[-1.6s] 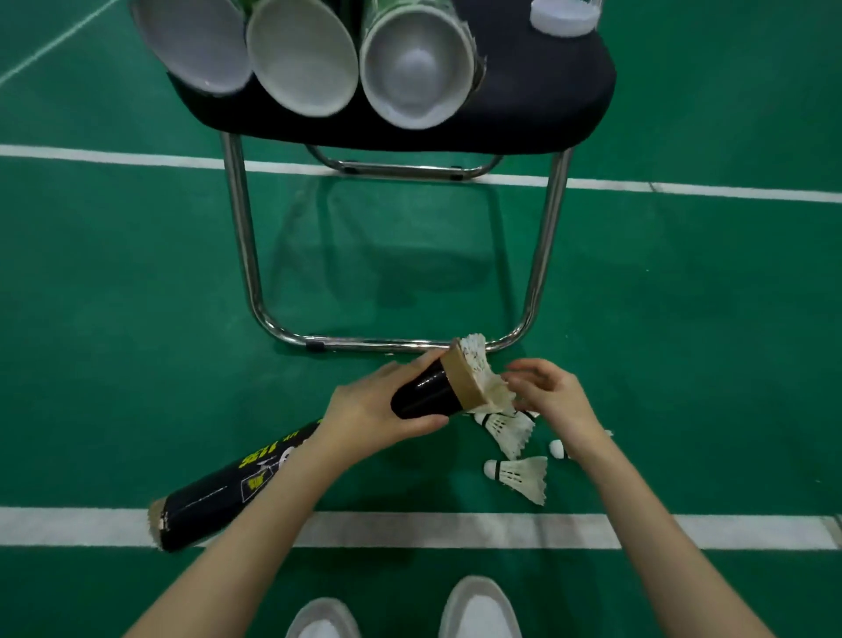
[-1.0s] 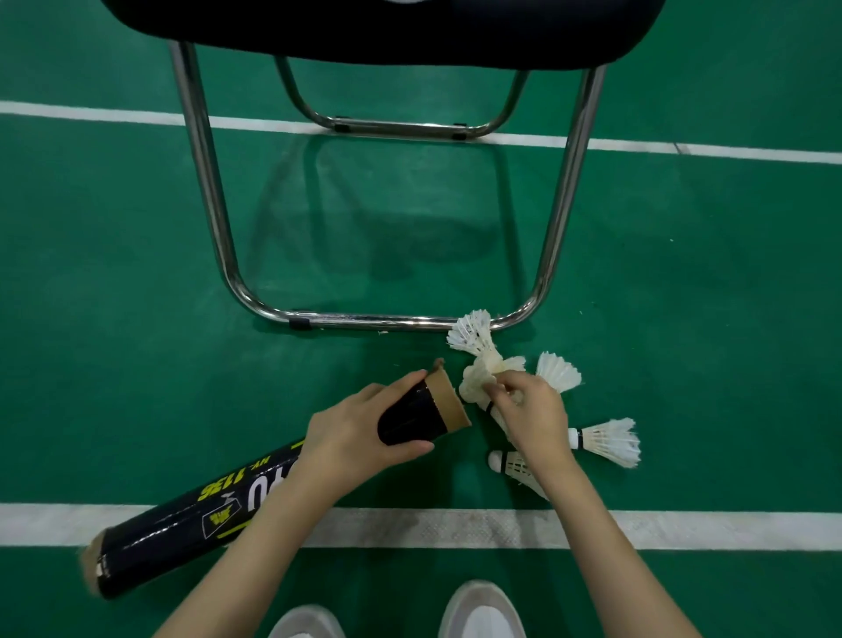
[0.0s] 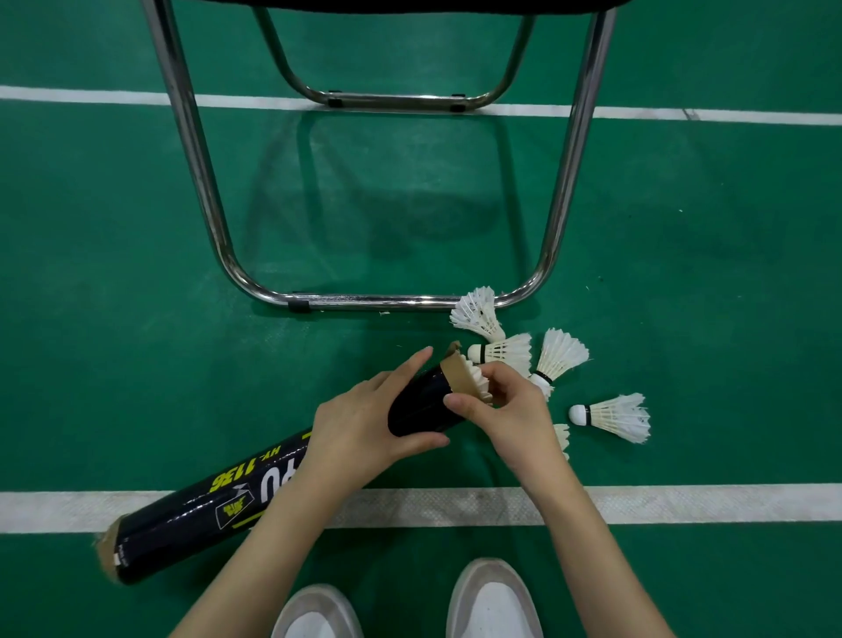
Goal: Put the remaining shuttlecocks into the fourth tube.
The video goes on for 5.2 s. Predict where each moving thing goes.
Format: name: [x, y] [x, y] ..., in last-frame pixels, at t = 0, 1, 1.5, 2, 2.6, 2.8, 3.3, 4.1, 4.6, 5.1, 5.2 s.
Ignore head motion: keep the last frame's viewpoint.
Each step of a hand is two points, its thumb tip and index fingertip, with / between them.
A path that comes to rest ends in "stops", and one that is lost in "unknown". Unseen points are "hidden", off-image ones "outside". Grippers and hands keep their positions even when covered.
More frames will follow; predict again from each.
black shuttlecock tube: [296, 467] [322, 457] [320, 459] [312, 457] [316, 463] [317, 463] [318, 467] [318, 476] stops
white feather shuttlecock: [504, 353] [510, 355] [509, 355] [509, 351] [493, 370] hidden hidden hidden hidden hidden hidden
white feather shuttlecock: [521, 397] [521, 397] [521, 397] [521, 397] [521, 397] [521, 397] [521, 397] [523, 399] [524, 394] [500, 393] hidden
left hand: [454, 435]/[432, 337] [423, 441]/[397, 377] [420, 440]/[393, 377] [420, 435]/[381, 374] [417, 441]/[388, 381] [421, 444]/[391, 383] [426, 449]/[397, 389] [424, 462]/[396, 401] [414, 462]/[388, 396] [420, 461]/[391, 402] [421, 463]/[393, 404]
right hand: [444, 397]/[462, 391] [525, 359]/[527, 355] [524, 357]/[527, 343] [527, 353]/[531, 333] [460, 393]/[484, 353] [467, 392]/[481, 352] [489, 394]/[493, 365] [531, 397]/[535, 383] [545, 387]/[541, 372] [493, 392]/[495, 373] [471, 404]/[487, 374]

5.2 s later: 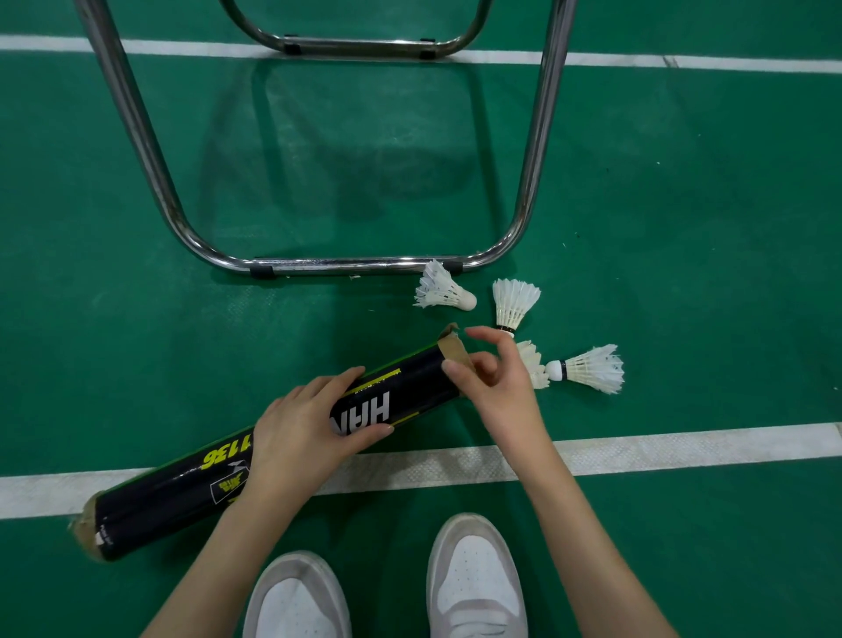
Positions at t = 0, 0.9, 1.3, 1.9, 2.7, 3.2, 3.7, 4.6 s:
black shuttlecock tube: [279, 446] [295, 446] [298, 448] [296, 446] [301, 441] [308, 440] [317, 434] [322, 438]
white feather shuttlecock: [530, 366] [513, 370] [516, 368] [515, 358] hidden hidden hidden hidden
left hand: [392, 424]/[364, 368] [407, 428]/[376, 373] [410, 431]/[379, 378] [410, 428]/[379, 372] [414, 421]/[383, 359] [425, 424]/[393, 366] [431, 424]/[400, 368] [437, 426]/[405, 365]
right hand: [442, 363]/[459, 333] [500, 365]/[513, 336] [518, 367]/[537, 344] [526, 355]/[536, 330] [449, 366]/[478, 324] [463, 372]/[484, 326] [483, 369]/[494, 327] [595, 376]/[610, 349]

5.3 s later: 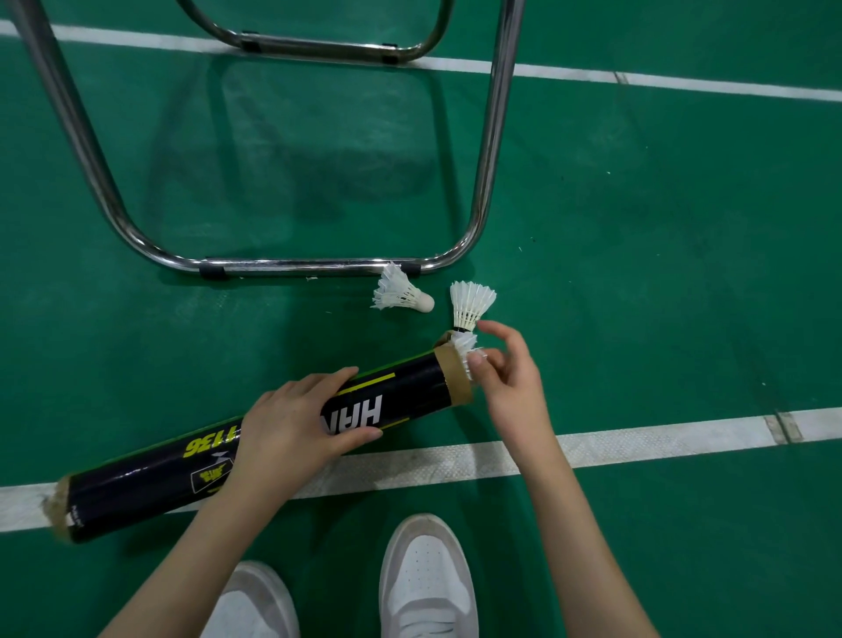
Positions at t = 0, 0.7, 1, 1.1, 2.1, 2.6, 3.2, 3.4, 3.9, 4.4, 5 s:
black shuttlecock tube: [263, 442] [260, 440] [260, 440] [258, 439] [241, 435] [233, 438] [225, 442] [225, 442] [232, 442] [232, 441] [198, 445]
white feather shuttlecock: [468, 306] [468, 306] [468, 306] [468, 306] [454, 333] [460, 322] [431, 346] [432, 353] hidden hidden hidden
left hand: [382, 427]/[355, 371] [376, 425]/[350, 367] [374, 427]/[349, 371] [374, 424]/[347, 368] [361, 415]/[326, 354] [352, 416]/[321, 358] [344, 421]/[315, 366] [344, 421]/[315, 367] [348, 424]/[320, 370] [346, 421]/[318, 367] [324, 406]/[286, 349]
right hand: [471, 353]/[471, 326] [411, 376]/[438, 331] [416, 375]/[438, 324] [417, 373]/[437, 325] [460, 325]/[467, 298] [481, 313]/[492, 289] [419, 355]/[436, 331] [405, 366]/[436, 329] [392, 374]/[420, 333] [388, 368]/[404, 324] [402, 297]/[408, 268]

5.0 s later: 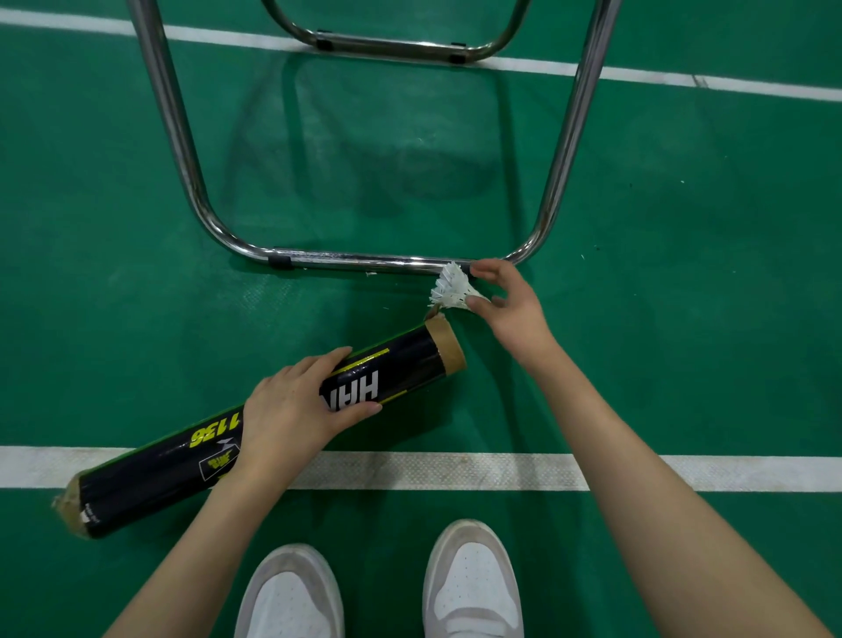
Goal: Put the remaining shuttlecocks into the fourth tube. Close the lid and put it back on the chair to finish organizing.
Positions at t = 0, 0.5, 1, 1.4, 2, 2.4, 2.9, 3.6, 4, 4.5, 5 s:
black shuttlecock tube: [266, 426] [265, 427] [264, 430] [266, 434] [285, 424] [283, 423] [288, 422] [345, 350] [407, 239] [409, 268] [391, 243]
white feather shuttlecock: [457, 289] [450, 293] [480, 292] [492, 305] [463, 316] [475, 337] hidden hidden hidden hidden hidden
left hand: [384, 401]/[348, 341] [377, 402]/[346, 346] [386, 409]/[348, 352] [393, 413]/[350, 355] [391, 406]/[358, 343] [397, 405]/[357, 343] [394, 403]/[360, 347] [424, 345]/[380, 271] [453, 285]/[408, 190] [555, 17]/outside outside
right hand: [464, 298]/[472, 269] [460, 297]/[445, 263] [485, 289]/[481, 268] [499, 294]/[505, 276] [471, 318]/[481, 302] [438, 346]/[472, 308] [431, 350]/[460, 300] [498, 292]/[561, 214] [520, 176]/outside [478, 97]/outside outside

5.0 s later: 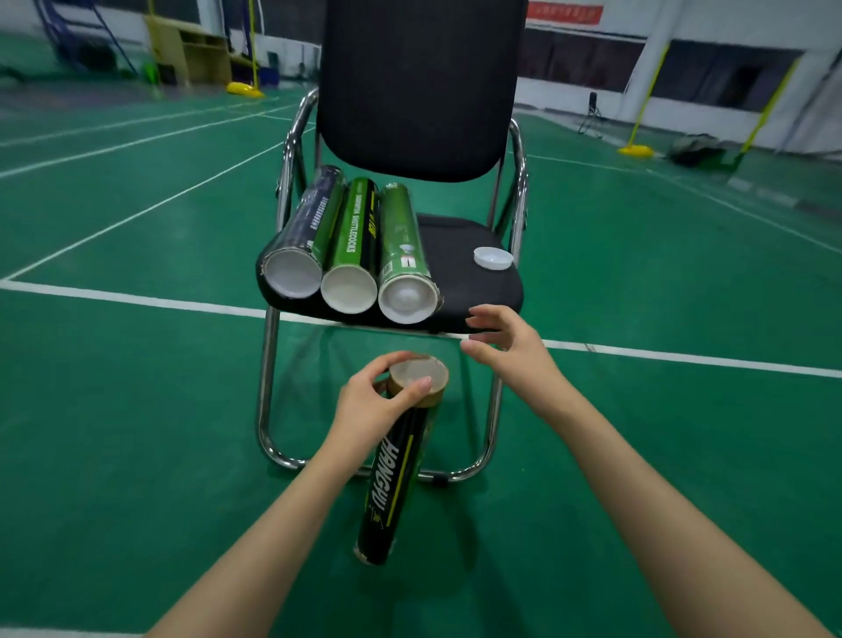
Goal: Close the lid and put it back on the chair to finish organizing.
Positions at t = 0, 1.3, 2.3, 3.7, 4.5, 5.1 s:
black shuttlecock tube: [395, 467] [393, 447] [396, 480] [401, 490] [402, 507] [570, 393]
white plastic tube lid: [493, 258] [491, 256] [433, 382] [426, 399] [429, 411] [583, 285]
left hand: [431, 381]/[418, 355] [430, 364]/[419, 337] [438, 416]/[416, 378] [420, 405]/[424, 379] [434, 424]/[398, 353] [589, 322]/[535, 211]
right hand: [460, 343]/[468, 313] [490, 259]/[486, 262] [439, 411]/[432, 409] [426, 410]/[429, 361] [434, 429]/[434, 399] [608, 312]/[627, 227]

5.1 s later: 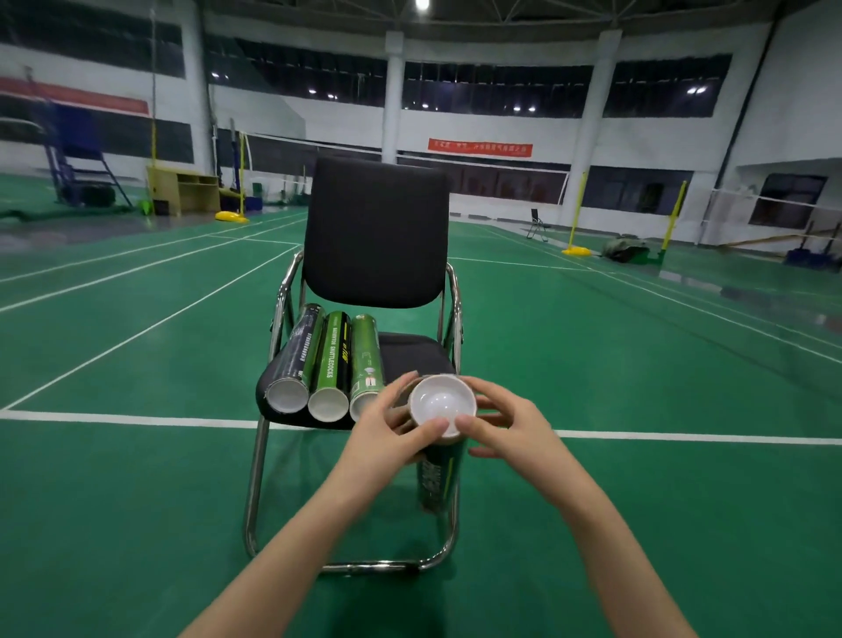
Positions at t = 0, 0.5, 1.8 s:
black shuttlecock tube: [439, 460] [460, 364] [399, 363]
white plastic tube lid: [442, 404] [479, 361] [415, 407]
left hand: [447, 422]/[421, 366] [479, 386]/[467, 330] [372, 415]/[367, 381]
right hand: [453, 417]/[453, 378] [483, 383]/[493, 336] [421, 409]/[423, 387]

